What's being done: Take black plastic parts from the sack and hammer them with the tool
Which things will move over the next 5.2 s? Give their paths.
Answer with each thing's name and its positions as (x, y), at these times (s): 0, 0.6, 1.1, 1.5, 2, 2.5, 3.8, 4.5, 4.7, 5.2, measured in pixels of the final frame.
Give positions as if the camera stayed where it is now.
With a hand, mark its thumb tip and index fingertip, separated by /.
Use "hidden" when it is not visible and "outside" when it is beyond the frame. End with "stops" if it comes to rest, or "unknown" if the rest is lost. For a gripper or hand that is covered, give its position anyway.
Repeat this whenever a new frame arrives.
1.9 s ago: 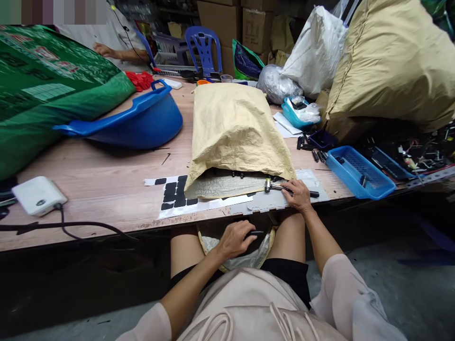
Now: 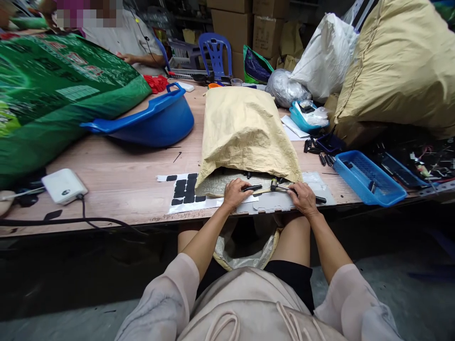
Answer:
small hammer with black handle: (294, 192) (276, 195) (269, 196) (274, 197) (290, 189) stops
black plastic part: (252, 188) (252, 187) (251, 187) (251, 187) (253, 188) (253, 183) (253, 184) (255, 233) hidden hidden
left hand: (251, 191)/(251, 187) (251, 191)/(251, 187) (252, 191)/(250, 188) (252, 191)/(251, 187) (250, 192)/(251, 187) (248, 185)/(249, 188) (246, 183)/(248, 188) (254, 234)/(256, 231) (254, 234)/(258, 227) (249, 177)/(247, 177)
right hand: (289, 190)/(287, 189) (271, 191)/(267, 189) (265, 193)/(260, 186) (269, 193)/(264, 186) (285, 187)/(282, 182) stops

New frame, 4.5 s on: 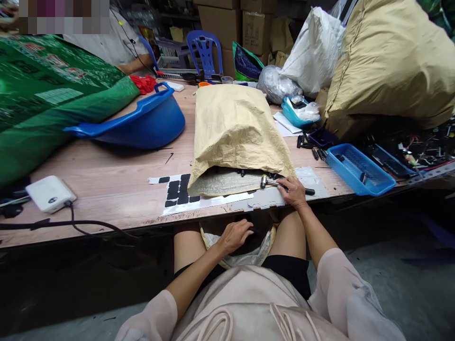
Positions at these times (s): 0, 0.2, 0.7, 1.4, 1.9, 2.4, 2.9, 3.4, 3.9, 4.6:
small hammer with black handle: (284, 187) (285, 187) (285, 186) (285, 184) (264, 193) (271, 194) (286, 184) stops
black plastic part: hidden hidden (241, 173) (246, 186) (243, 186) (244, 186) (245, 187) (244, 187) (251, 233) hidden
left hand: (251, 231)/(253, 229) (251, 231)/(254, 224) (243, 175)/(242, 175) (243, 190)/(244, 186) (244, 190)/(244, 187) (243, 190)/(244, 186) (241, 191)/(242, 186) (243, 192)/(241, 189) (251, 240)/(253, 234) (238, 174)/(236, 176)
right hand: (279, 185)/(276, 182) (279, 185)/(276, 182) (279, 185)/(276, 182) (279, 182)/(275, 181) (259, 191)/(252, 185) (266, 190)/(260, 184) (280, 182)/(276, 180) stops

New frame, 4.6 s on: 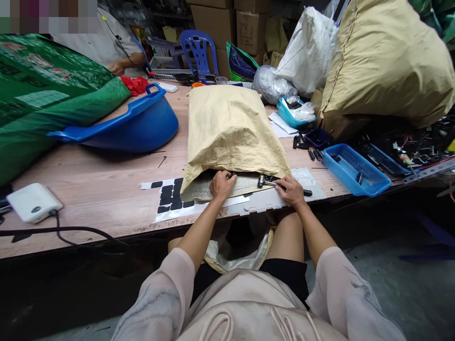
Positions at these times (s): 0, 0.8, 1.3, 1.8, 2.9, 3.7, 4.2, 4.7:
small hammer with black handle: (283, 187) (284, 185) (262, 193) (265, 196) (281, 187) stops
black plastic part: (229, 175) (242, 186) (239, 187) (239, 188) (243, 187) hidden hidden hidden
left hand: (234, 176)/(232, 178) (239, 191)/(239, 187) (240, 191)/(239, 187) (240, 191)/(239, 188) (238, 190)/(239, 189) (245, 237)/(247, 233) unknown
right hand: (277, 185)/(274, 183) (277, 184)/(275, 183) (256, 191)/(248, 184) (260, 193)/(252, 186) (275, 187)/(271, 184) stops

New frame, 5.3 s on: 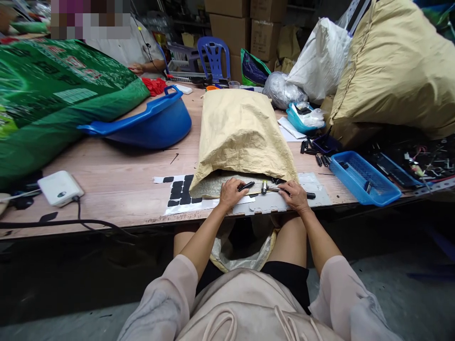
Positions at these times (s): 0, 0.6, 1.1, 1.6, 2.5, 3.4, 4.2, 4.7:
small hammer with black handle: (286, 191) (271, 193) (267, 194) (273, 195) (282, 189) (282, 193) stops
black plastic part: (246, 186) (246, 187) (244, 187) (245, 188) (258, 209) hidden hidden hidden
left hand: (245, 190)/(245, 187) (247, 191)/(246, 188) (247, 192)/(245, 188) (246, 191)/(246, 188) (256, 213)/(256, 211) (249, 182)/(251, 184) (266, 182)/(263, 182) (243, 193)/(243, 190)
right hand: (279, 190)/(277, 188) (268, 190)/(263, 186) (261, 191)/(255, 186) (267, 190)/(261, 185) (276, 189)/(272, 185) (276, 193)/(273, 191) stops

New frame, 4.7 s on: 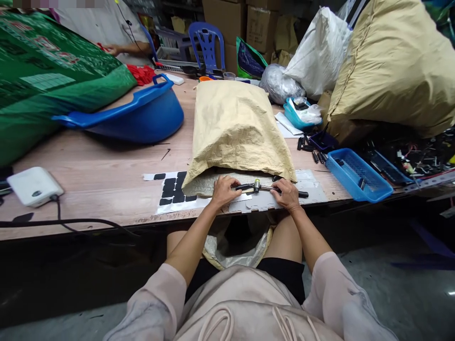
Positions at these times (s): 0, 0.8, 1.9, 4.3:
small hammer with black handle: (279, 190) (263, 191) (282, 186) (281, 188)
left hand: (239, 191)/(240, 187) (243, 189)/(243, 187) (241, 190)/(241, 185) (232, 172)/(229, 175)
right hand: (272, 189)/(271, 188) (260, 188)/(255, 183) (275, 183)/(271, 182) (274, 186)/(272, 184)

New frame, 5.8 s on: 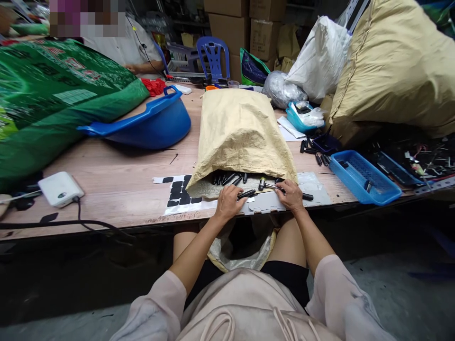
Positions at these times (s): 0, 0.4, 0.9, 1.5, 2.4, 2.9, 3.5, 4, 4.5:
small hammer with black handle: (284, 190) (286, 190) (270, 199) (272, 198) (285, 192) stops
black plastic part: hidden hidden hidden hidden hidden (236, 180) (238, 182) (243, 190) (246, 189)
left hand: (245, 197)/(245, 193) (244, 194)/(244, 190) (246, 194)/(246, 190) (245, 193)/(246, 189) (243, 196)/(244, 191) (252, 242)/(256, 236) (237, 186)/(236, 183) (240, 196)/(240, 191) (241, 194)/(242, 188)
right hand: (277, 188)/(275, 186) (278, 187)/(275, 187) (264, 196)/(259, 190) (266, 196)/(260, 188) (278, 190)/(276, 186) stops

